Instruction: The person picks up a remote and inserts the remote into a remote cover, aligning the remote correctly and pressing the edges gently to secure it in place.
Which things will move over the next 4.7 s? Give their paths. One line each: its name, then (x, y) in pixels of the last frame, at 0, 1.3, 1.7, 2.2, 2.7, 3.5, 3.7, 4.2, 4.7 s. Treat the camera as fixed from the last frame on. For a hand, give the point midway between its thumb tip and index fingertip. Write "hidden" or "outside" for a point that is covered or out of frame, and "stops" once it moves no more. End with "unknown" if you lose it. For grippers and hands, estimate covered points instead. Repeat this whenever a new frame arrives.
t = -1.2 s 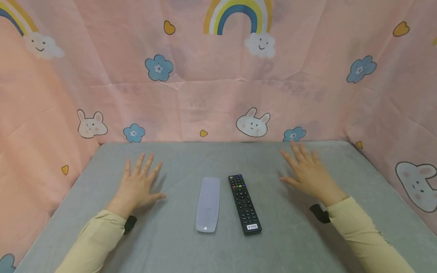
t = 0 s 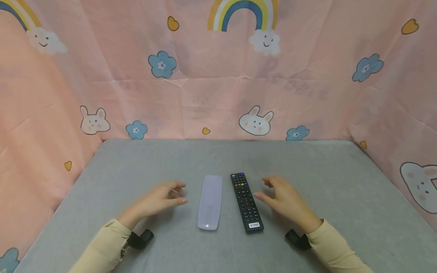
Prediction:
black remote control: (247, 202) (244, 200) (245, 199) (246, 197) (248, 194) (251, 190) stops
translucent lavender remote cover: (210, 202) (210, 202) (210, 202) (211, 201) (211, 200) (204, 197) (203, 200) (205, 200) (200, 196)
left hand: (193, 191) (209, 206) (209, 206) (209, 205) (208, 202) (199, 194) (203, 195) (208, 203) (204, 195)
right hand: (264, 186) (253, 205) (254, 203) (255, 199) (256, 194) (259, 191) stops

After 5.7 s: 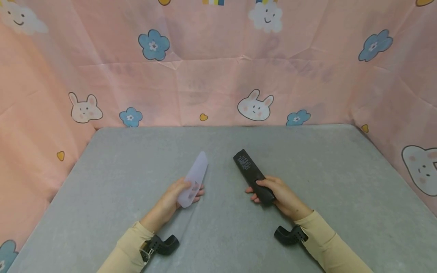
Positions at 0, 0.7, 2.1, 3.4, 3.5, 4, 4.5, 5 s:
black remote control: (254, 177) (254, 177) (256, 179) (248, 187) (248, 187) (247, 190) (249, 195) (253, 200)
translucent lavender remote cover: (194, 180) (190, 175) (217, 153) (216, 159) (214, 159) (212, 157) (218, 162) (224, 167)
left hand: (201, 180) (199, 178) (222, 150) (223, 155) (222, 155) (220, 152) (226, 154) (234, 158)
right hand: (259, 180) (258, 180) (260, 179) (252, 188) (251, 188) (251, 193) (253, 197) (255, 201)

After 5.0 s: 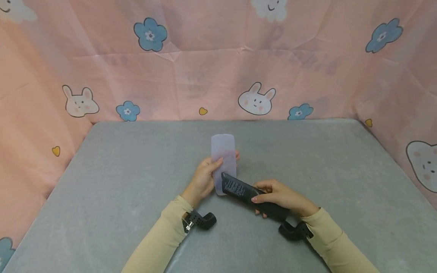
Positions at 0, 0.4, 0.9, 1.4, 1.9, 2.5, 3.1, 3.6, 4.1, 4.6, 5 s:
black remote control: (254, 197) (250, 195) (248, 190) (246, 188) (246, 188) (247, 188) (247, 188) (239, 182) (235, 178) stops
translucent lavender remote cover: (224, 164) (219, 160) (217, 156) (215, 155) (217, 155) (221, 154) (224, 155) (220, 153) (214, 150) (219, 152) (223, 154)
left hand: (235, 154) (228, 150) (222, 147) (220, 146) (224, 147) (234, 154) (237, 155) (231, 152) (226, 149) (231, 152) (234, 154)
right hand: (256, 198) (252, 197) (249, 190) (248, 188) stops

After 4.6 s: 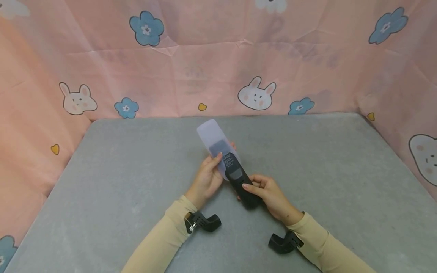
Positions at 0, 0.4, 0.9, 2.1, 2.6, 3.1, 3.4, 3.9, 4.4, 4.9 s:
black remote control: (235, 174) (236, 172) (235, 172) (231, 165) (231, 164) (231, 164) (229, 163) stops

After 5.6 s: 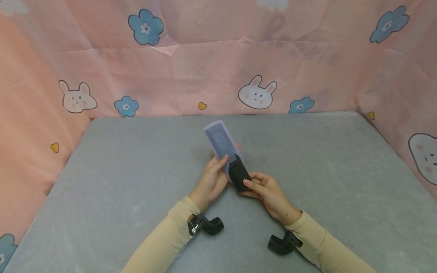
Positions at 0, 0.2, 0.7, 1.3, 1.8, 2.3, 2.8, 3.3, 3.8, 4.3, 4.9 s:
right hand: (248, 180) (248, 180) (249, 182) (249, 181) (249, 181) (247, 183) (248, 183) (252, 172) (249, 166) stops

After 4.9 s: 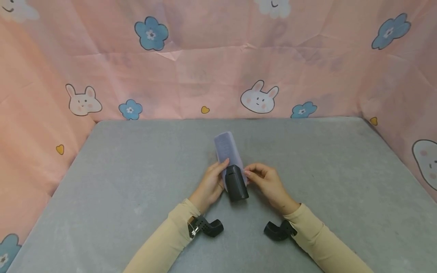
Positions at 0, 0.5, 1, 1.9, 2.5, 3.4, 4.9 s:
black remote control: (231, 166) (233, 167) (231, 164) (233, 164) (233, 165) (226, 157) (228, 157)
translucent lavender remote cover: (230, 161) (233, 161) (228, 158) (231, 159) (231, 160) (223, 153) (227, 152)

